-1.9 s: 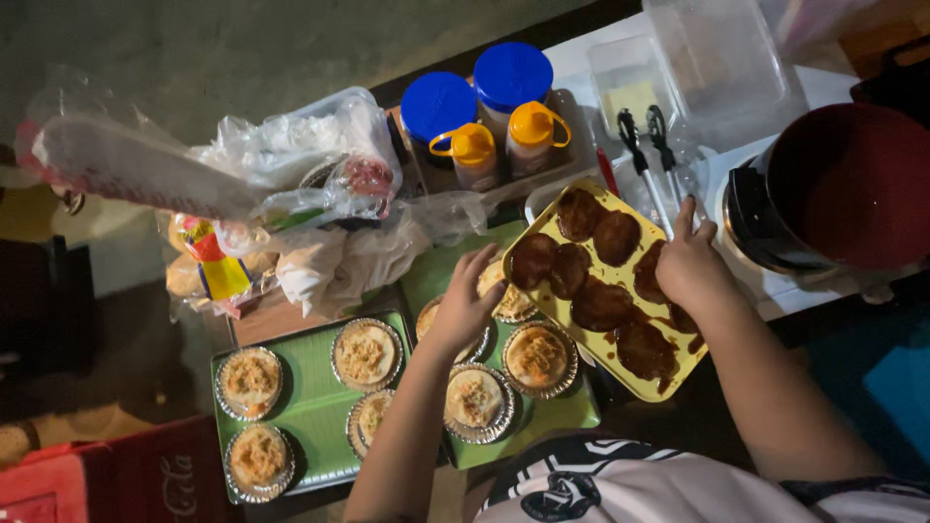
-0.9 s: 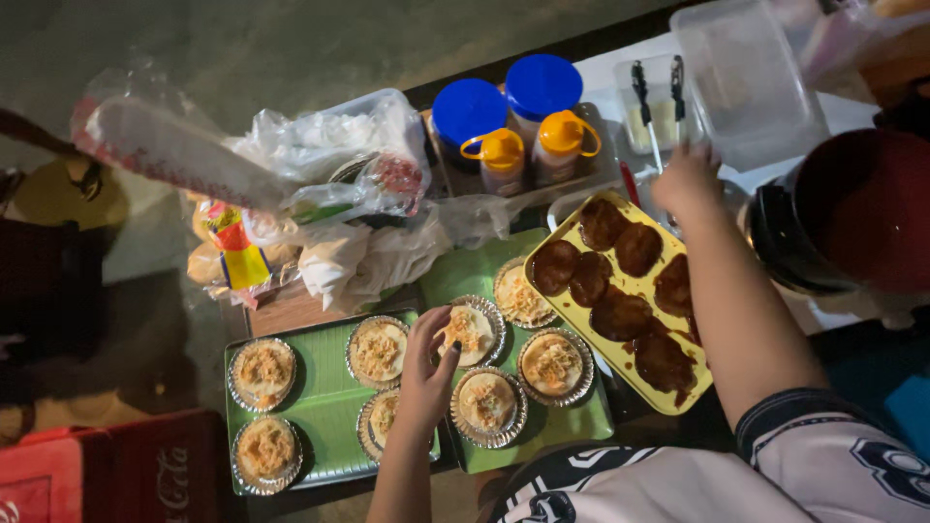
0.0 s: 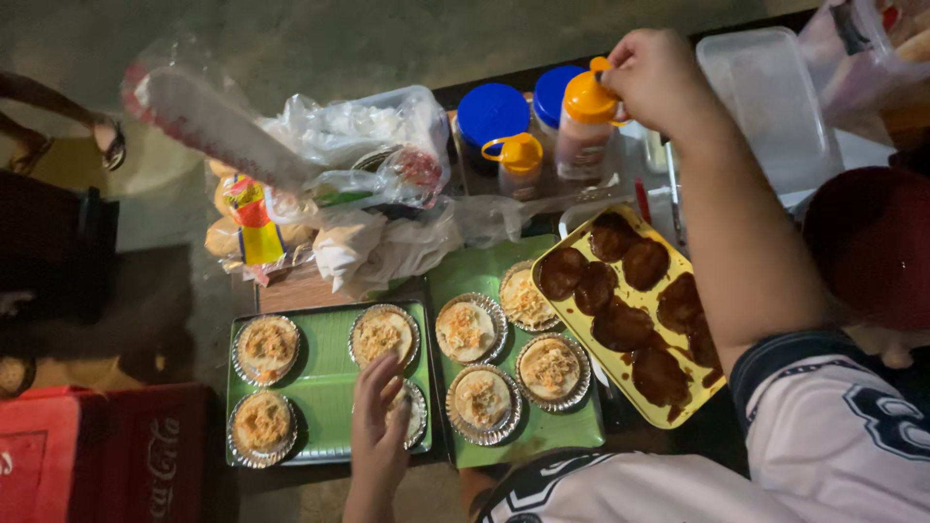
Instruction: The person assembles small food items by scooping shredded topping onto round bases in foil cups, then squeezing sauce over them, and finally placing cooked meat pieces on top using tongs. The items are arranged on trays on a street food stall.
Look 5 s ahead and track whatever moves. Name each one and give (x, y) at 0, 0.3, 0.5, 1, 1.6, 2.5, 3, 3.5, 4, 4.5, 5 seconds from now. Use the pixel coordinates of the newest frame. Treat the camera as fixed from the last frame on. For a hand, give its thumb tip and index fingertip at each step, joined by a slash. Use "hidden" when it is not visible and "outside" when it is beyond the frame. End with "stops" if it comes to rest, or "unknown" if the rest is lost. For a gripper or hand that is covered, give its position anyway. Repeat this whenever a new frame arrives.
red sauce squeeze bottle with orange cap: (520, 167) (520, 167) (527, 162) (534, 124) (391, 366) (312, 288) (308, 282) (324, 293) (341, 290) (324, 370) (304, 369)
pale sauce squeeze bottle with orange cap: (586, 126) (588, 137) (584, 143) (587, 156) hidden hidden hidden hidden hidden hidden hidden
left hand: (406, 399)/(395, 356) (476, 296)/(463, 255) (523, 181)/(521, 133) (548, 123)/(542, 93) (387, 463)/(385, 452) (276, 332)/(277, 324) (270, 324)/(273, 320) (275, 332)/(279, 327) (292, 327)/(297, 325) (260, 419)/(266, 411) (265, 415)/(270, 406)
right hand: (604, 80)/(608, 72) (615, 80)/(618, 74) (605, 107)/(606, 99) (626, 157)/(633, 122) (448, 313)/(402, 336) (289, 312)/(313, 267) (296, 308)/(318, 268) (313, 306)/(333, 272) (334, 300)/(341, 278) (318, 390)/(337, 347) (294, 389)/(315, 344)

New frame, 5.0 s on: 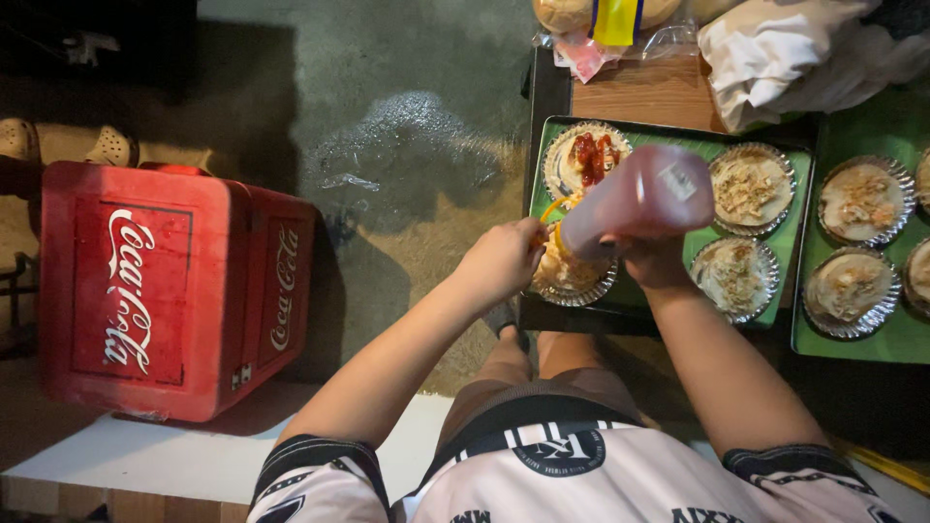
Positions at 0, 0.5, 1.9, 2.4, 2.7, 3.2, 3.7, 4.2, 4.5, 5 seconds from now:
red sauce squeeze bottle with orange cap: (635, 203) (636, 193) (809, 166) (835, 143) (844, 146) (879, 151) (856, 161) (799, 258) (806, 229) (828, 230)
left hand: (542, 249)/(541, 240) (542, 248)/(542, 235) (642, 202)/(650, 192) (700, 159)/(707, 152) (726, 173)/(725, 154) (726, 178)/(731, 165) (722, 181)/(715, 177) (693, 298)/(687, 288) (693, 274)/(689, 262) (706, 266)/(701, 259)
right hand: (614, 225)/(631, 176) (614, 213)/(636, 162) (780, 199)/(824, 145) (786, 169)/(849, 133) (790, 172)/(849, 135) (812, 176)/(874, 140) (805, 193)/(865, 153) (762, 271)/(804, 226) (772, 246)/(813, 201) (796, 248)/(828, 202)

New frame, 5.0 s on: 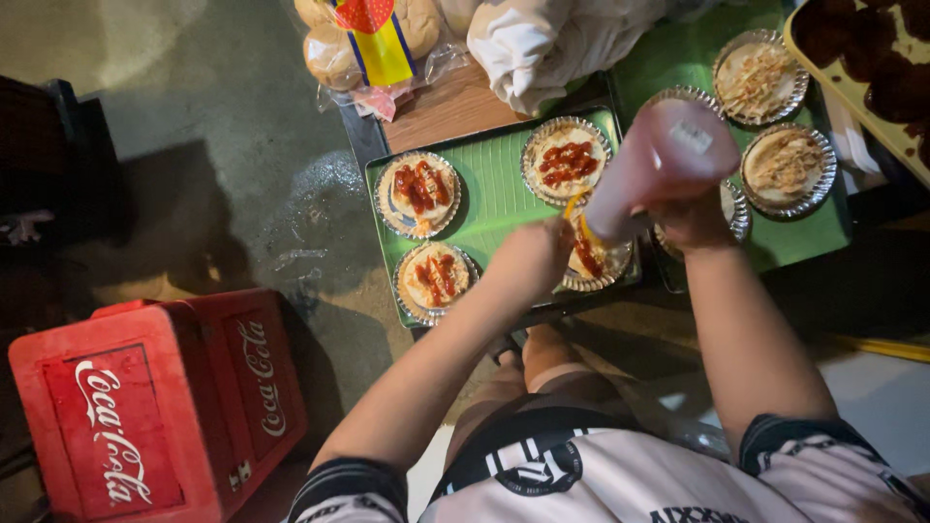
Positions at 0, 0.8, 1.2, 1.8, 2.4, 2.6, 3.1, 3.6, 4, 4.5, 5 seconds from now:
red sauce squeeze bottle with orange cap: (657, 170) (748, 180) (826, 149) (773, 172) (773, 140) (792, 132) (790, 54) (731, 60) (726, 49) (751, 46) outside
left hand: (567, 241)/(566, 234) (627, 233)/(631, 214) (679, 231)/(682, 204) (661, 240)/(661, 230) (673, 207)/(669, 207) (684, 207)/(676, 201) (654, 136)/(656, 123) (630, 129)/(630, 124) (630, 123)/(629, 117) (646, 121)/(647, 113) (709, 98)/(699, 61)
right hand: (637, 196)/(654, 143) (769, 181)/(732, 161) (830, 155)/(774, 150) (766, 206)/(778, 143) (749, 170)/(770, 112) (762, 166)/(780, 111) (759, 106)/(778, 42) (700, 103)/(729, 48) (693, 97)/(729, 36) (718, 91)/(761, 25) outside

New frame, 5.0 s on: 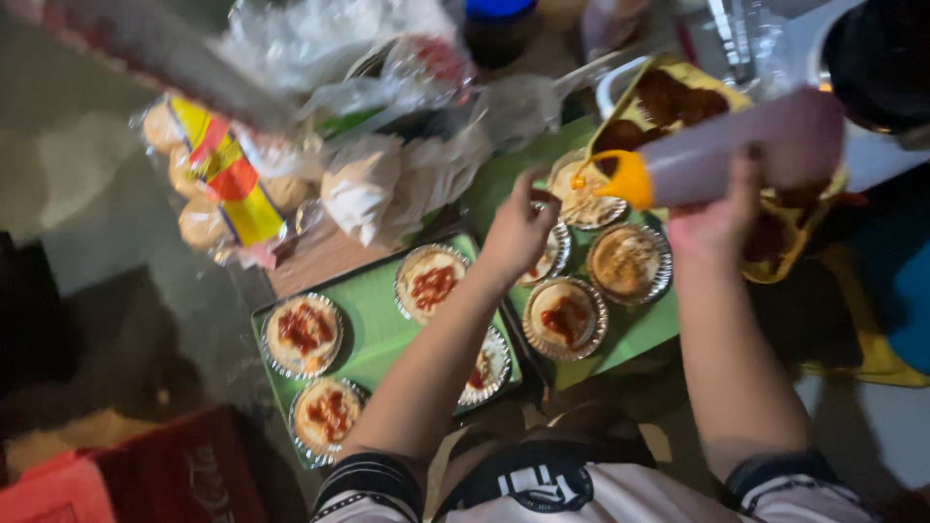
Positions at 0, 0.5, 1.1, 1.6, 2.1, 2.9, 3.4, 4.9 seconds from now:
yellow tray of meat patties: (712, 157) (706, 169) (717, 141) (729, 128) (752, 111) stops
red sauce squeeze bottle with orange cap: (727, 154) (879, 232) (896, 236) (901, 237) (738, 146) (596, 133) (631, 120) (701, 205)
left hand: (554, 208)/(543, 175) (578, 164)/(578, 171) (579, 122)/(585, 114) (593, 119)/(581, 95) (592, 186)/(596, 163) (533, 190)/(534, 184) (549, 180)/(553, 177) (609, 262)/(605, 259)
right hand: (746, 161)/(740, 134) outside/(886, 190) outside/(894, 211) outside/(894, 208) (758, 156)/(739, 127) (593, 171)/(597, 114) (618, 148)/(623, 90) (698, 218)/(697, 158)

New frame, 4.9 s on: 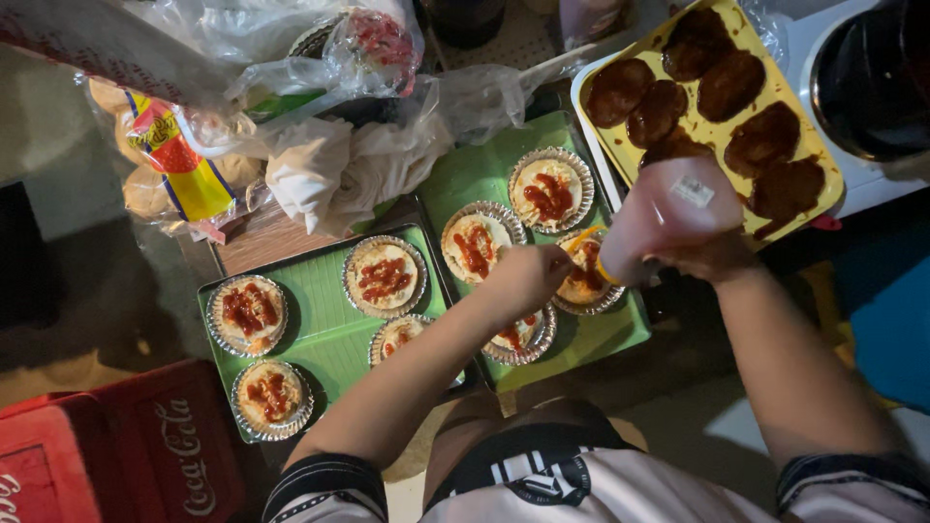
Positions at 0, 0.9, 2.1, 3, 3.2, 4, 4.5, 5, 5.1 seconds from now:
yellow tray of meat patties: (711, 123) (711, 123) (711, 123) (711, 123) (711, 123) (717, 144) (697, 184) (629, 261) (559, 303)
metal tongs with black tips: outside outside outside outside outside (863, 49) (781, 264) (854, 195) (808, 174)
red sauce squeeze bottle with orange cap: (666, 218) (691, 181) (543, 4) (534, 1) stops
left hand: (567, 266)/(566, 262) (561, 283)/(561, 229) (419, 350)/(399, 302) (563, 237)/(562, 202) (572, 183)/(560, 155) (558, 111)/(551, 118) (554, 129)/(560, 145) (420, 245)/(458, 232) (371, 292)/(402, 268)
right hand: (657, 233)/(667, 167) (718, 162)/(691, 127) (533, 19)/outside outside outside (814, 142)/(849, 111) (737, 275)/(749, 273) (794, 267)/(807, 246) (752, 250)/(759, 219)

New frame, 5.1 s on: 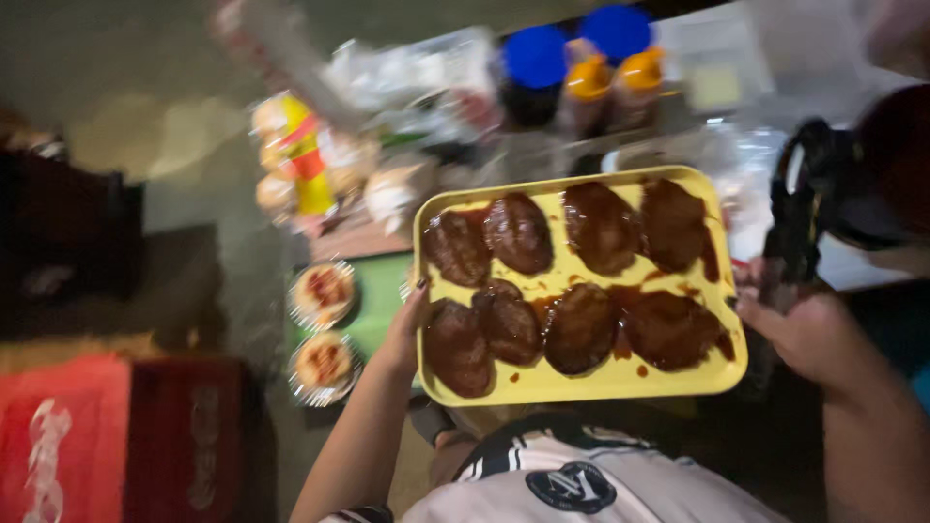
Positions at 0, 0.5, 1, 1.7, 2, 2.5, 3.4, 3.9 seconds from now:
yellow tray of meat patties: (578, 286) (153, 402) (44, 432) (82, 448) (94, 452) (76, 468) (104, 452) (129, 410)
metal tongs with black tips: (792, 247) (535, 319) (374, 364) (350, 367) (375, 366) (357, 375) (415, 339) (369, 302)
sauce-glazed meat patty: (671, 330) (671, 330) (671, 330) (671, 330) (671, 330) (410, 291) (406, 311) (347, 272)
left hand: (424, 290)/(451, 279) (160, 456)/(192, 422) (117, 453)/(146, 420) (132, 460)/(163, 429) (144, 458)/(172, 426) (140, 461)/(170, 430) (149, 458)/(178, 427) (158, 437)/(187, 401)
right hand: (745, 302)/(751, 278) (507, 390)/(500, 364) (434, 398)/(409, 342) (411, 397)/(386, 362) (432, 399)/(409, 351) (413, 407)/(388, 375) (459, 382)/(462, 348) (406, 340)/(412, 310)

